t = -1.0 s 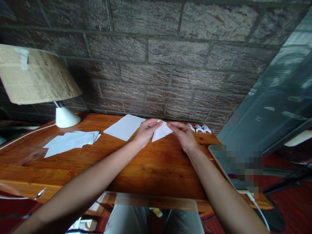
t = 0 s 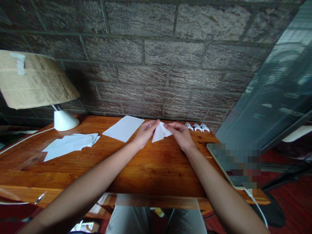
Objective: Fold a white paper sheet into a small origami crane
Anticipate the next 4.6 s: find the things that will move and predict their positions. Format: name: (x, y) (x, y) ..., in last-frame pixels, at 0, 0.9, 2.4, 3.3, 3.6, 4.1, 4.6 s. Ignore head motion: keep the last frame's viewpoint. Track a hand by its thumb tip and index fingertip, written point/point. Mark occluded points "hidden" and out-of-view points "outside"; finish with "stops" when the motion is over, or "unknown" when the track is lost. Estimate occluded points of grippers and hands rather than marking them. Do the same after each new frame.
folded white origami paper: (160, 132) (164, 131) (169, 131) (169, 135) (169, 133) (167, 131) (170, 131)
left hand: (161, 122)/(163, 124) (162, 124)/(160, 122) (166, 129)/(163, 127) (166, 127)/(165, 129) stops
right hand: (164, 125)/(164, 127) (171, 119)/(168, 122) (166, 124)/(164, 125) (169, 120)/(161, 124) (174, 115)/(163, 122) (170, 125)/(165, 121) (170, 125)/(168, 121)

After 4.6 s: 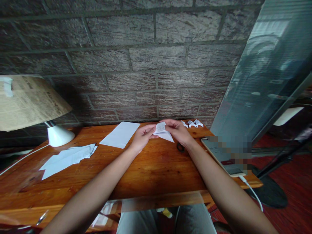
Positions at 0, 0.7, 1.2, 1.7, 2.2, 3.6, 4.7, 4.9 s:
folded white origami paper: (163, 131) (164, 134) (162, 130) (163, 130) (162, 134) (157, 137) stops
right hand: (162, 126)/(160, 122) (160, 128)/(159, 125) (160, 130)/(159, 126) (160, 130)/(160, 124) (160, 127)/(161, 125) (157, 130)/(157, 128) (158, 130)/(159, 125) (158, 132)/(159, 125)

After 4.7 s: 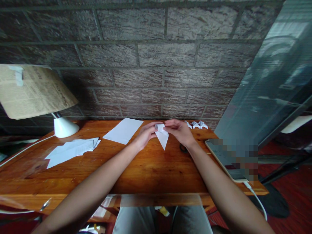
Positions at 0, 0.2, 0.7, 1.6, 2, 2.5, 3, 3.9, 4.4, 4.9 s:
left hand: (159, 127)/(162, 123) (159, 124)/(162, 126) (161, 130)/(161, 131) (160, 128)/(159, 127) (159, 128)/(159, 128) (157, 123)/(160, 122) (162, 128)/(162, 125) (164, 129)/(163, 130) (163, 130)/(163, 127) (162, 131)/(163, 127)

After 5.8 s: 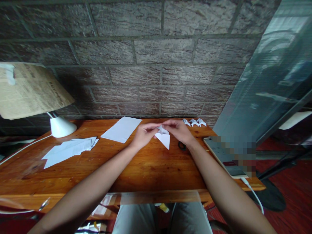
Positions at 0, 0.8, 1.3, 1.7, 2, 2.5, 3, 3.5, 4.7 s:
folded white origami paper: (163, 136) (160, 137) (160, 137) (158, 136) (158, 136) (156, 133) (156, 133) (156, 131) (160, 128)
left hand: (161, 129)/(162, 124) (160, 127)/(160, 123) (160, 128)/(159, 123) (159, 128)/(158, 123) (159, 127)/(158, 123) (158, 126)/(157, 122) (158, 127)/(157, 122) (157, 126)/(156, 119) (158, 124)/(156, 118)
right hand: (162, 126)/(161, 127) (160, 128)/(161, 126) (160, 128)/(161, 126) (160, 129)/(160, 125) (160, 129)/(159, 125) (157, 131)/(157, 125) (157, 132)/(157, 125) (159, 129)/(158, 121) (160, 125)/(159, 121)

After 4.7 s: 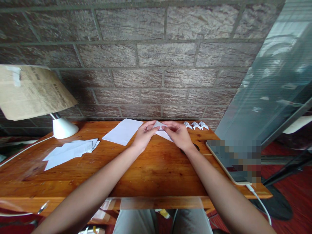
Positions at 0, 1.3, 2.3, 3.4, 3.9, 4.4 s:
left hand: (160, 127)/(158, 121) (160, 126)/(159, 125) (161, 127)/(160, 125) (162, 128)/(162, 123) (163, 129)/(164, 129) (160, 127)/(162, 120)
right hand: (162, 127)/(160, 123) (163, 127)/(162, 130) (164, 126)/(162, 126) (164, 125)/(164, 127) (166, 124)/(165, 125) (168, 122)/(167, 123)

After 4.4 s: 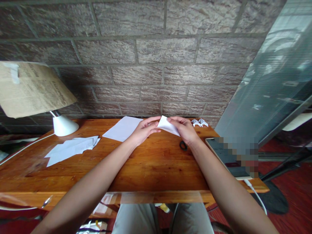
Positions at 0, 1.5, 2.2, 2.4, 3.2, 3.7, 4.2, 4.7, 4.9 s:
folded white origami paper: (166, 125) (160, 131) (159, 130) (159, 130) (164, 127) (163, 130) (161, 125) stops
left hand: (159, 124)/(161, 117) (159, 121)/(158, 120) (157, 120)/(155, 117) (156, 118)/(155, 114) (159, 121)/(160, 119) (161, 126)/(160, 120) (162, 127)/(161, 123) (163, 130)/(162, 127) (164, 130)/(163, 124)
right hand: (167, 119)/(166, 120) (160, 126)/(158, 127) (160, 126)/(159, 126) (160, 126)/(160, 126) (165, 121)/(163, 121) (163, 123)/(161, 123) (164, 124)/(164, 120) (168, 117)/(166, 121) (168, 117)/(165, 121)

